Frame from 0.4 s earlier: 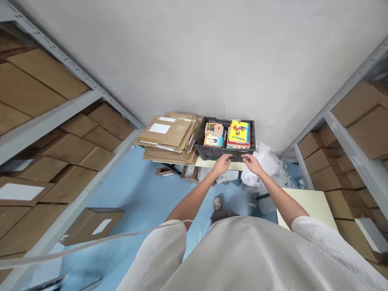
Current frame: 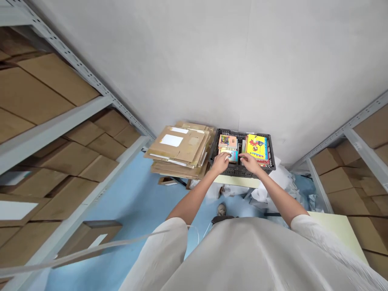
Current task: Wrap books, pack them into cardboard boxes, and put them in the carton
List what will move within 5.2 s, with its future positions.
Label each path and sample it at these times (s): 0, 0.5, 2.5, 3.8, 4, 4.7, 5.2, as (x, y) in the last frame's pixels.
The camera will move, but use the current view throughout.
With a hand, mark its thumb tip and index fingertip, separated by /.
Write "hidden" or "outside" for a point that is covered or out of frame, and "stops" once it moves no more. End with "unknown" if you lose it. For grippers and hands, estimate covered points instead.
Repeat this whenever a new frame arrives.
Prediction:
small pink picture book: (229, 141) (227, 144) (326, 238) (328, 235) (327, 238) (324, 230) (331, 241)
left hand: (227, 159)/(231, 155) (222, 146)/(227, 141) (321, 233)/(327, 240) (310, 228)/(321, 234) (313, 232)/(324, 238) (316, 222)/(320, 224) (322, 232)/(328, 237)
right hand: (241, 159)/(238, 156) (231, 150)/(229, 143) (334, 253)/(327, 247) (326, 239)/(331, 242) (331, 244)/(332, 246) (327, 242)/(324, 239) (333, 246)/(333, 247)

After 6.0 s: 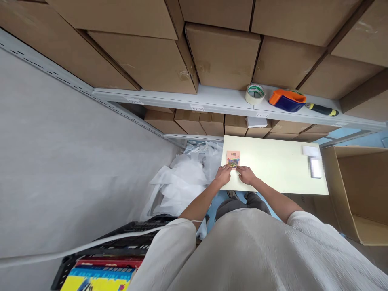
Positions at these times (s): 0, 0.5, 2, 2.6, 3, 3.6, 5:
small pink picture book: (233, 159) (231, 146) stops
black and yellow utility knife: (322, 110) (322, 110) (321, 109) (337, 130) (312, 167) (307, 170) (314, 176)
orange and blue tape dispenser: (287, 100) (287, 100) (287, 100) (287, 100) (287, 100) (287, 100) (307, 133)
left hand: (229, 173)/(234, 166) (228, 164)/(231, 153) (270, 170)/(273, 163) (280, 172)/(282, 167) (282, 175)/(284, 172) (278, 177)/(281, 173) (266, 171)/(270, 168)
right hand: (240, 175)/(235, 169) (236, 165)/(232, 155) (322, 113)/(320, 109) (329, 136)/(329, 133) (306, 171)/(307, 171) (303, 172)/(302, 170) (304, 143)/(302, 138)

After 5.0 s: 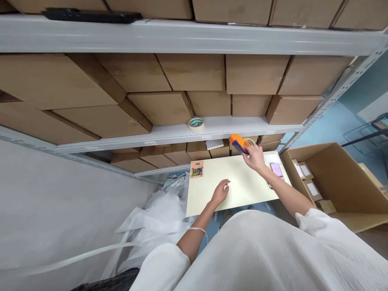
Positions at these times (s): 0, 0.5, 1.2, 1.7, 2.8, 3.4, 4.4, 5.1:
orange and blue tape dispenser: (241, 145) (256, 177) stops
translucent white wrapping sheet: hidden hidden hidden hidden (172, 208) (174, 213) (155, 206) (211, 181)
left hand: (227, 186)/(231, 183) (231, 191)/(235, 188) (225, 192)/(229, 188) (203, 213)/(204, 205) (176, 219)/(174, 215) (181, 218)/(179, 215) (145, 212)/(147, 204) (201, 194)/(207, 189)
right hand: (243, 153)/(243, 149) (256, 183)/(256, 180) (254, 180)/(255, 177) (219, 187)/(217, 186) (177, 204)/(177, 205) (168, 215)/(169, 215) (154, 194)/(155, 190) (221, 185)/(219, 181)

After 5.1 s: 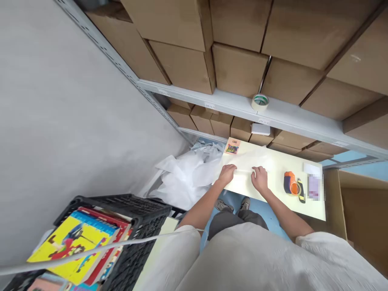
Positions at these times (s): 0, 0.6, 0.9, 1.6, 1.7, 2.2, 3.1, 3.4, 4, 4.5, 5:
small pink picture book: (232, 146) (232, 146) (232, 146) (232, 148) (232, 148) (231, 148) (250, 170) stops
left hand: (231, 171)/(237, 169) (232, 180)/(236, 173) (230, 178)/(233, 175) (230, 179)/(235, 168) (230, 179)/(235, 169) (230, 179)/(235, 169) (243, 179)/(247, 170) (242, 183)/(248, 173) stops
right hand: (253, 172)/(251, 168) (254, 176)/(253, 168) (253, 183)/(253, 176) (236, 155)/(238, 155) (233, 154)/(237, 154) (232, 155)/(236, 153) (254, 177)/(253, 179) (257, 179)/(257, 177) (262, 177)/(265, 176) (250, 176)/(250, 171) (256, 177)/(255, 174)

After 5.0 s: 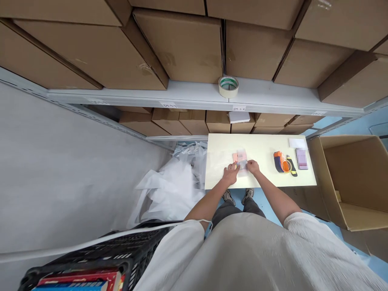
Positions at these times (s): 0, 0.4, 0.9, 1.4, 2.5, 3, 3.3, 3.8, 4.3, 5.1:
small pink picture book: (240, 161) (244, 160) (239, 162) (241, 164) (237, 162) (239, 163) (246, 163) (250, 163) stops
translucent white wrapping sheet: (230, 162) (230, 161) (228, 164) (230, 164) (230, 164) (230, 164) (234, 163) (238, 163) stops
left hand: (234, 177)/(240, 166) (242, 169)/(244, 165) (239, 166)/(237, 163) (237, 168)/(237, 164) (229, 164)/(229, 161) (233, 170)/(232, 164) (243, 171)/(242, 164) (244, 170)/(248, 165) (264, 171)/(268, 168) (267, 171)/(270, 169)

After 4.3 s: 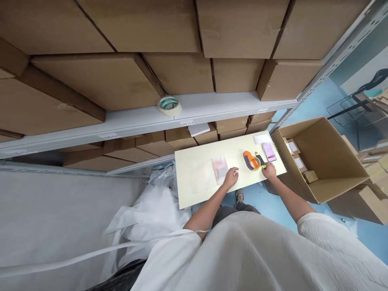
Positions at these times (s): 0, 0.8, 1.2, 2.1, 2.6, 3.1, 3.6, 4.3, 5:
black and yellow utility knife: (261, 162) (264, 155) (238, 156) (201, 172) (197, 176) (202, 191) (206, 185) (232, 151) (235, 102)
left hand: (236, 174)/(239, 170) (239, 173)/(242, 170) (227, 176)/(230, 171) (192, 195)/(197, 187) (188, 196)/(193, 188) (185, 197)/(190, 189) (186, 196)/(190, 189) (206, 182)/(209, 176) (213, 175)/(215, 169)
right hand: (263, 169)/(264, 165) (265, 161)/(265, 156) (242, 158)/(239, 158) (199, 175)/(201, 176) (196, 180)/(198, 178) (201, 195)/(203, 193) (200, 189)/(206, 193) (233, 154)/(228, 155) (243, 104)/(239, 100)

